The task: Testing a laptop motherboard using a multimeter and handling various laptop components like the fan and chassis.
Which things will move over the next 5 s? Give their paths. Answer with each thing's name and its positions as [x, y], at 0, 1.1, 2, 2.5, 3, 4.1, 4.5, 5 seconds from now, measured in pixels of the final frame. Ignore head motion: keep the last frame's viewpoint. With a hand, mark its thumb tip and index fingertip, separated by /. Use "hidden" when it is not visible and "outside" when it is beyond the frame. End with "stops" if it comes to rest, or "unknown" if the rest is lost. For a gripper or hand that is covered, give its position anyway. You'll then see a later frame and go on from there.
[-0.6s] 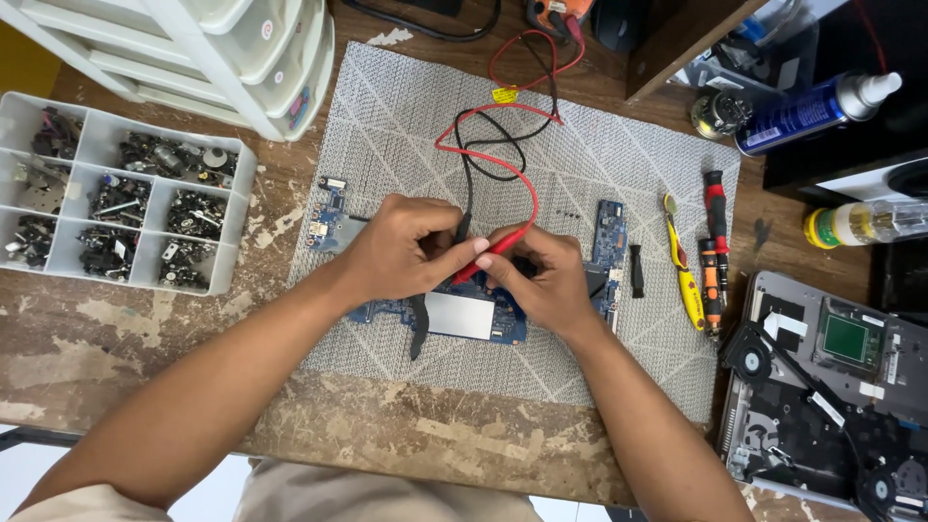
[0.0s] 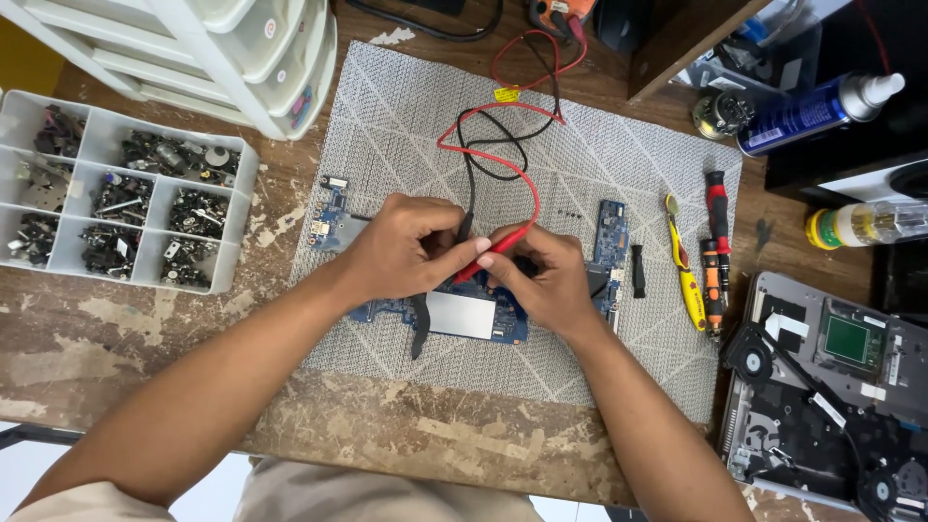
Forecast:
black multimeter probe: [463, 232] [463, 231] [463, 232] [463, 231] [463, 231] [447, 212] [436, 194] [437, 193]
left hand: [484, 238]/[443, 263] [484, 238]/[443, 263] [484, 238]/[445, 264] [484, 237]/[443, 262] [484, 238]/[443, 261] [470, 208]/[449, 239] [459, 188]/[444, 226] [458, 188]/[445, 225]
right hand: [479, 257]/[483, 249] [481, 258]/[482, 249] [481, 257]/[483, 248] [481, 256]/[482, 249] [481, 255]/[483, 247] [490, 251]/[489, 237] [490, 250]/[493, 233] [494, 247]/[501, 233]

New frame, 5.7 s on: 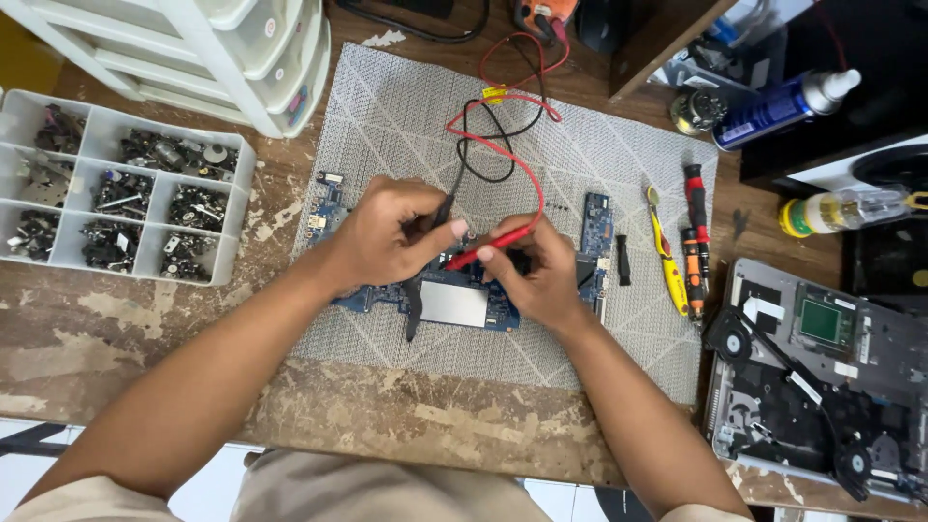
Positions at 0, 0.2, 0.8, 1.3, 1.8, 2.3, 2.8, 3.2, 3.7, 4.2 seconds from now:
red multimeter probe: [489, 248] [477, 269] [446, 274] [440, 276] [447, 263] [443, 264] stops
black multimeter probe: [441, 216] [426, 220] [384, 230] [379, 237] [384, 235] stops
left hand: [465, 221]/[432, 246] [449, 233]/[416, 252] [404, 245]/[386, 258] [396, 251]/[374, 266] [396, 245]/[374, 262] [399, 245]/[374, 263] [404, 245]/[382, 266] stops
right hand: [482, 250]/[494, 232] [469, 271]/[482, 253] [445, 279]/[454, 261] [440, 279]/[446, 261] [447, 269]/[453, 254] stops

